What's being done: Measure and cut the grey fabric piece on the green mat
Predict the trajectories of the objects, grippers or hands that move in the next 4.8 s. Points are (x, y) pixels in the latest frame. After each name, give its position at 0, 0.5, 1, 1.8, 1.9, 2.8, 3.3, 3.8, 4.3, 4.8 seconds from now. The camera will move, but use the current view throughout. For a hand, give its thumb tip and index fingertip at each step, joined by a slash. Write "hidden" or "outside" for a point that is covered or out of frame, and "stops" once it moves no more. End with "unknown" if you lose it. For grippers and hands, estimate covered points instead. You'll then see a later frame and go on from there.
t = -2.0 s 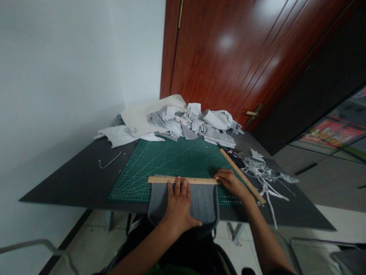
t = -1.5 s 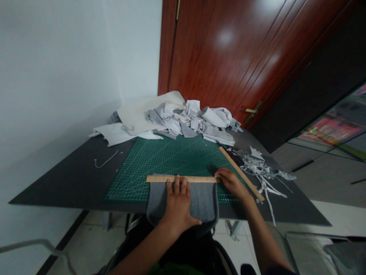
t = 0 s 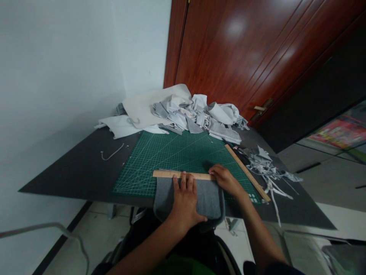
grey fabric piece: (182, 198) (166, 198) (202, 202) (202, 204) (202, 205) (203, 205) (202, 205) (202, 204) (202, 202) (202, 200)
short wooden ruler: (189, 176) (190, 176) (191, 177) (191, 180) (191, 180) (172, 176) (173, 176) (174, 176) (190, 176) (191, 176)
small pink tailor's chalk: hidden (190, 201) (177, 186) (162, 169) (161, 170) hidden hidden hidden hidden hidden
right hand: (213, 171)/(209, 175) (195, 201)/(189, 201) unknown

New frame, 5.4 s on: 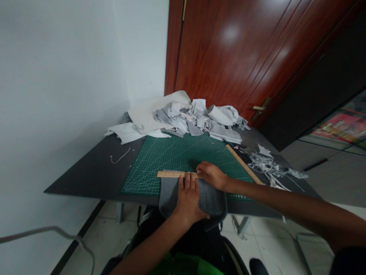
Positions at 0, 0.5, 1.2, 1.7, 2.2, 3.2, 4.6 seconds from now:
grey fabric piece: (205, 199) (205, 200) (205, 199) (205, 199) (205, 199) (204, 199) (197, 193)
short wooden ruler: (193, 176) (194, 176) (193, 175) (192, 175) (193, 175) (192, 176) (196, 159)
small pink tailor's chalk: hidden hidden hidden hidden hidden (199, 158) (207, 144)
left hand: (211, 216)/(197, 178) (211, 217)/(197, 178) (210, 216)/(196, 177) (210, 215)/(197, 177) (211, 215)/(197, 177) (215, 215)/(197, 178) (204, 175)/(199, 163)
right hand: (200, 171)/(197, 174) (200, 172)/(198, 174) (226, 170)/(221, 173) (226, 172)/(222, 174) (226, 172)/(222, 175) (201, 157)/(198, 158) (203, 161)/(203, 158)

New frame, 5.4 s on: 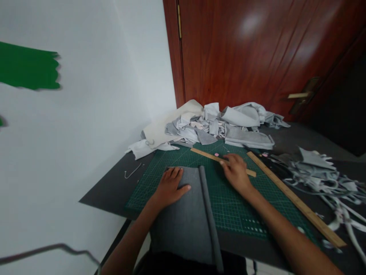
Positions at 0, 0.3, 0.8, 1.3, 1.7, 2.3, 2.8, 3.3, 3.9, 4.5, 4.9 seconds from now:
grey fabric piece: (184, 212) (187, 201) (206, 179) (207, 189) (205, 189) (202, 185) (199, 188) (201, 188) stops
black tailor's scissors: (274, 165) (274, 165) (274, 165) (263, 159) (263, 160) (245, 158) (211, 168) (196, 242) (192, 268) outside (186, 272)
left hand: (189, 187)/(184, 171) (184, 171)/(176, 165) (186, 193)/(188, 185) (197, 200)/(190, 185) (197, 197)/(187, 183) (196, 200)/(192, 196) (190, 199)/(194, 196) (184, 214)/(187, 201) (184, 206)/(190, 208) (183, 218)/(193, 212) (183, 218)/(193, 211)
right hand: (222, 162)/(222, 158) (194, 205)/(194, 197) (235, 161)/(230, 161) (275, 169)/(272, 167) (267, 166)/(270, 160) (241, 150)/(244, 156) (219, 176)/(214, 169) (220, 268)/(202, 243) outside/(202, 269) outside outside

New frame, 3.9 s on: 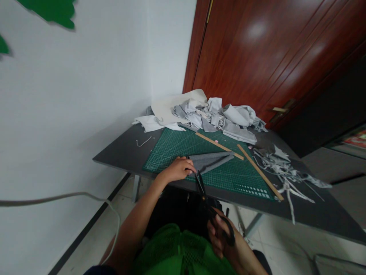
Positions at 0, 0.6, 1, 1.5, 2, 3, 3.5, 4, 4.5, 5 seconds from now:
black tailor's scissors: (206, 202) (204, 207) (200, 204) (198, 203) (199, 205) (199, 201) (198, 194) stops
left hand: (191, 172)/(196, 174) (190, 180)/(198, 176) (190, 180)/(198, 176) (189, 180)/(195, 167) (190, 182)/(193, 180) stops
right hand: (217, 214)/(207, 207) (213, 227)/(204, 216) (205, 221)/(198, 213) (202, 220)/(196, 212) (204, 224)/(198, 214) (205, 217)/(199, 212) (200, 208)/(197, 202) (202, 208)/(198, 205) (200, 209)/(197, 204) (200, 211)/(197, 203)

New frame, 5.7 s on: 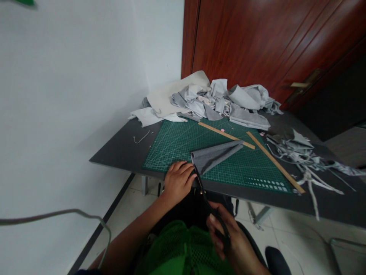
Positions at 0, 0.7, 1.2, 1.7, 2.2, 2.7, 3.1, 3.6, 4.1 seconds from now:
grey fabric piece: (210, 156) (212, 156) (212, 157) (212, 157) (212, 157) (212, 158) (212, 158) (213, 158) (219, 156)
black tailor's scissors: (205, 197) (208, 200) (206, 190) (205, 189) (204, 189) (204, 189) (205, 189) (205, 187) (209, 190)
left hand: (195, 175)/(196, 168) (191, 169)/(194, 171) (191, 172)/(195, 174) (192, 175)/(196, 176) (193, 176)/(198, 177) (194, 176)/(198, 177) (194, 176)/(198, 177) (195, 176)/(195, 178) (207, 162)/(210, 153)
right hand: (210, 213)/(206, 207) (217, 217)/(210, 210) (212, 204)/(207, 198) (211, 202)/(206, 195) (211, 202)/(206, 195) (209, 204)/(205, 196) (212, 200)/(208, 195) (213, 199)/(208, 195) (227, 203)/(217, 203)

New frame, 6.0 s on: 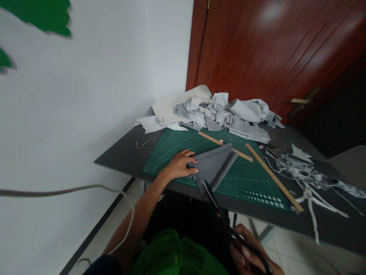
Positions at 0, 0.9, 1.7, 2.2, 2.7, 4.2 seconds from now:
black tailor's scissors: (221, 218) (215, 210) (210, 203) (210, 203) (210, 202) (209, 200)
left hand: (195, 173)/(197, 164) (196, 187)/(198, 163) stops
right hand: (240, 246)/(230, 237) (225, 229)/(224, 225) (220, 220)/(218, 216) (219, 219)/(219, 217) (220, 216)/(219, 215) (217, 214)/(218, 213)

